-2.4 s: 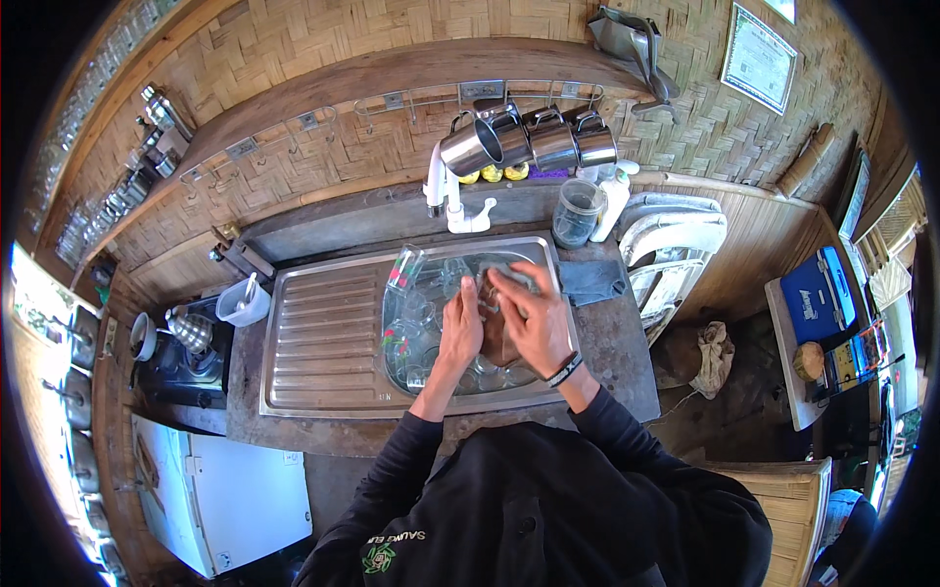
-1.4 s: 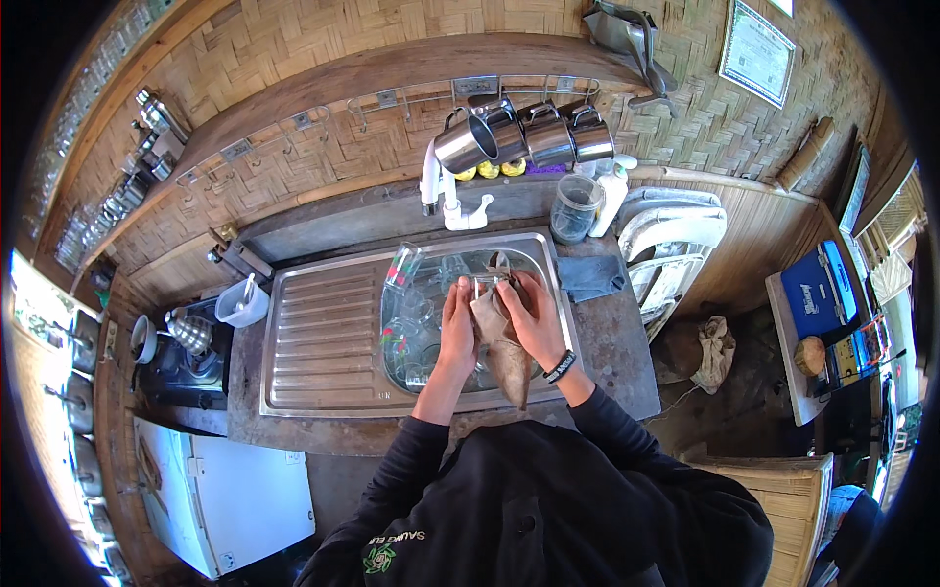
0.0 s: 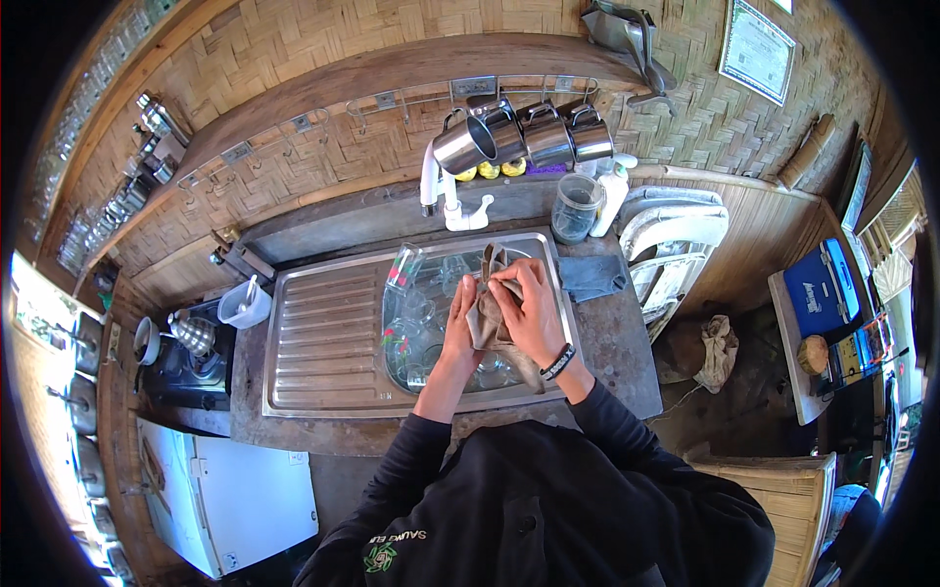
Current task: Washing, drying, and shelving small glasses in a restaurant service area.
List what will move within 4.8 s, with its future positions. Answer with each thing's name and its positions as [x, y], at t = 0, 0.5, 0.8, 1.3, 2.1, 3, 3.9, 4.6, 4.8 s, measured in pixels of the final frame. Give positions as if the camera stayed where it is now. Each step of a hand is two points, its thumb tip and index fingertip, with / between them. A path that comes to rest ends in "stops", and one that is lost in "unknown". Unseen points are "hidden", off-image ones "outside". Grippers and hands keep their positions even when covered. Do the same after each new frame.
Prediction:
small clear drinking glass: [479, 295] [477, 282] [484, 288] [484, 288] [474, 284] [495, 302] stops
beige drying cloth: [495, 323] [509, 338] [506, 335] [507, 332] [526, 367] [520, 332] [523, 338] [507, 332] [517, 338]
left hand: [463, 279]/[488, 276] [447, 270]/[487, 272] [455, 270]/[484, 277] [464, 276]/[499, 279] [451, 277]/[473, 266] [509, 324]/[496, 286] [509, 320]/[495, 288] [496, 317]/[486, 292] [508, 314]/[490, 292]
right hand: [497, 286]/[503, 278] [508, 291]/[510, 289] [509, 300]/[517, 297] [508, 283]/[514, 282] [523, 313]/[505, 310] [514, 292]/[511, 279] [522, 296]/[520, 286] [506, 313]/[498, 292] [518, 314]/[513, 295]

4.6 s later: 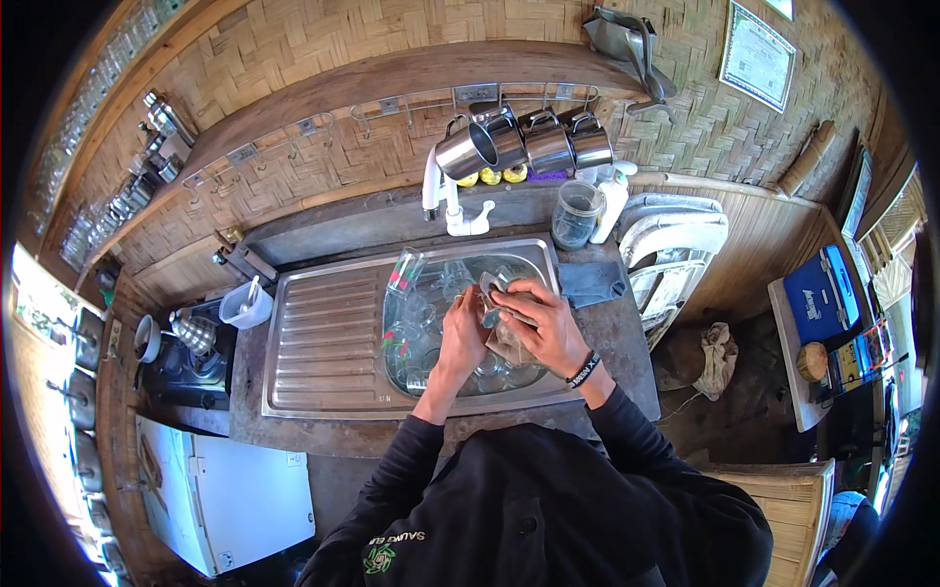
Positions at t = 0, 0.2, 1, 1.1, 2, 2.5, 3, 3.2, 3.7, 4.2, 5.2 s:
small clear drinking glass: [488, 307] [492, 305] [489, 289] [498, 290] [583, 236] [656, 31] hidden hidden hidden hidden hidden
beige drying cloth: [507, 336] [517, 342] [588, 330] stops
left hand: [497, 321]/[487, 296] [508, 318]/[491, 296] [504, 289]/[503, 277] [511, 293]/[507, 281] [562, 257]/[557, 223] [627, 56]/[615, 31] unknown
right hand: [506, 317]/[498, 296] [518, 318]/[513, 299] [576, 315]/[587, 290] [553, 319]/[562, 292] [576, 270]/[584, 238] [636, 70]/[642, 51] outside unknown

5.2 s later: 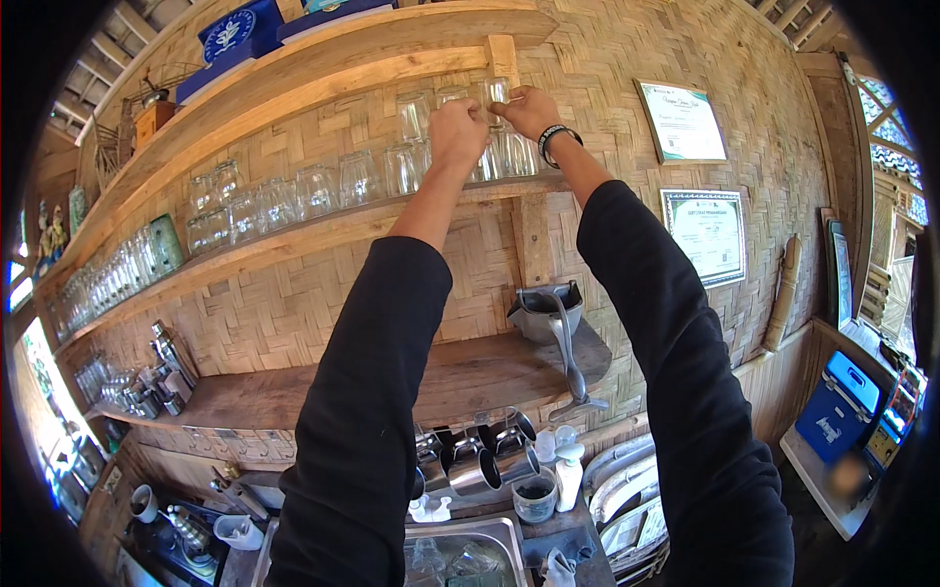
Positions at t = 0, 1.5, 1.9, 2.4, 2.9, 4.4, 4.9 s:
left hand: [474, 115]/[483, 110] [473, 118]/[481, 115] [473, 119]/[482, 115] [489, 129]/[488, 117] [460, 437]/[465, 416] [437, 542]/[420, 537] [447, 545]/[415, 540]
right hand: [483, 109]/[507, 101] [476, 113]/[514, 104] [480, 105]/[518, 103] [496, 125]/[524, 115] [485, 423]/[490, 393] outside outside/[569, 573]

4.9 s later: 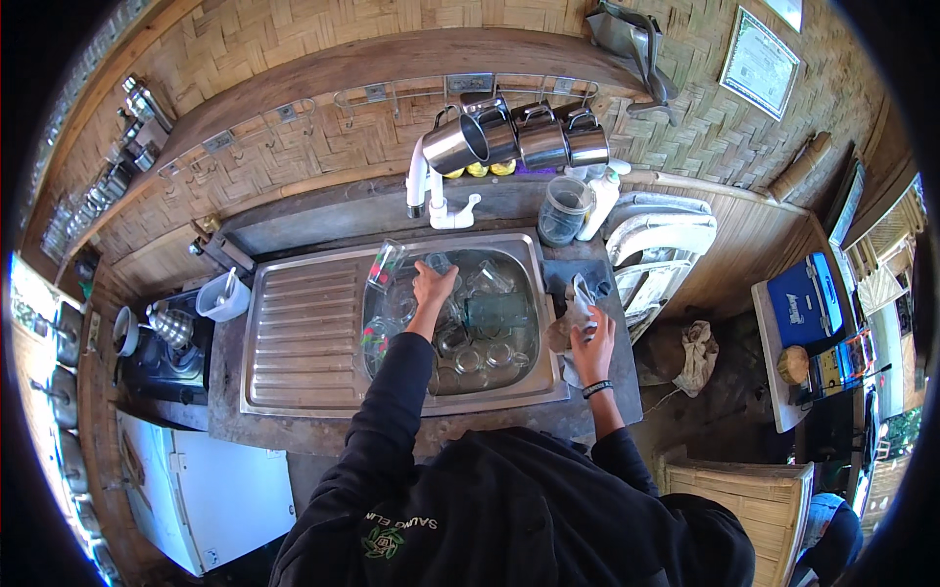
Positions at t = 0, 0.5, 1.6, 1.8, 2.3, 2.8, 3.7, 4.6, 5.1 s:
beige drying cloth: [574, 316] [579, 309] [475, 310] [491, 310] [502, 321] [496, 326] [507, 322] [495, 320] [494, 302]
small clear drinking glass: [436, 267] [433, 265] [463, 304] [470, 307] [475, 301] [466, 296] [480, 316] [467, 295] [476, 313]
left hand: [456, 268]/[419, 264] [441, 268]/[434, 270] [464, 302]/[458, 284] [465, 305]/[460, 290] [452, 292]/[480, 289] [445, 291]/[481, 288] [464, 301]/[484, 296] [447, 286]/[470, 285] [469, 297]/[479, 291]
right hand: [576, 328]/[589, 310] [570, 332]/[589, 305] [479, 311]/[488, 288] [492, 290]/[503, 280] [507, 283]/[501, 278] [501, 306]/[510, 300] [504, 287]/[502, 281] [500, 313]/[512, 301] [495, 294]/[507, 285]

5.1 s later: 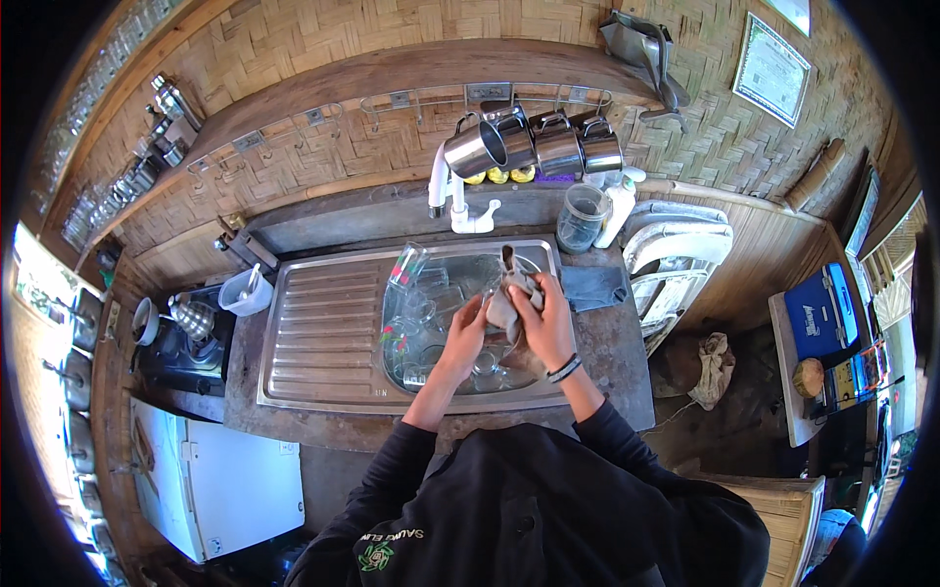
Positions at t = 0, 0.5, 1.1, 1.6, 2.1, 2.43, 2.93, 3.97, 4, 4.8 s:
beige drying cloth: [510, 301] [519, 322] [515, 328] [492, 308] [511, 318] [518, 333] [508, 336] [500, 307] [499, 307] [503, 330]
small clear drinking glass: [493, 314] [489, 300] [481, 295] [476, 297] [487, 309] [477, 293] [473, 291] [479, 290] [478, 289] [474, 283]
left hand: [487, 298]/[497, 293] [471, 288]/[492, 281] [462, 282]/[494, 278] [468, 288]/[486, 288] [468, 291]/[485, 286] [452, 281]/[485, 277] [444, 283]/[483, 279] [464, 280]/[496, 280] [465, 280]/[494, 280] [463, 273]/[495, 272]
right hand: [512, 295]/[523, 286] [521, 285]/[514, 283] [512, 306]/[519, 292] [493, 312]/[501, 294] [509, 277]/[504, 278] [516, 285]/[504, 287] [511, 312]/[513, 305] [512, 324]/[496, 290] [513, 325]/[495, 290] [504, 304]/[492, 302]

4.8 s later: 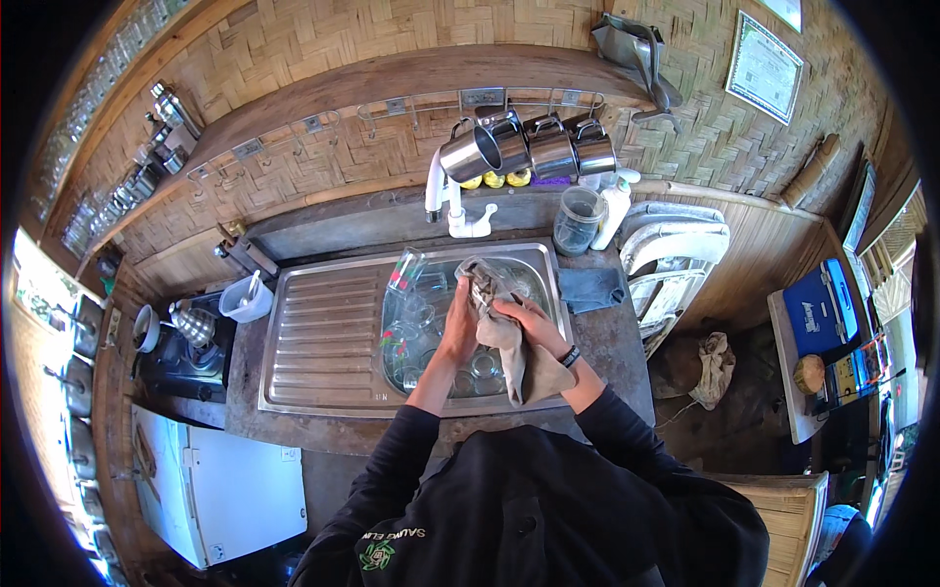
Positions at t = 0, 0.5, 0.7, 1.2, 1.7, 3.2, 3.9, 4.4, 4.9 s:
beige drying cloth: [504, 332] [493, 354] [502, 343] [497, 326] [518, 325] [498, 342] [505, 353] [526, 335] [495, 347]
left hand: [464, 275]/[496, 274] [485, 270]/[494, 274] [474, 269]/[494, 267] [482, 271]/[495, 283] [474, 272]/[507, 269] [489, 265]/[507, 277] [479, 277]/[495, 282] [476, 279]/[506, 275] [488, 280]/[498, 286]
right hand: [505, 306]/[493, 303] [490, 322]/[487, 289] [500, 311]/[487, 307] [500, 324]/[496, 289] [526, 300]/[513, 300] [499, 317]/[493, 289] [500, 326]/[495, 292] [524, 310]/[516, 310] [496, 328]/[490, 295]

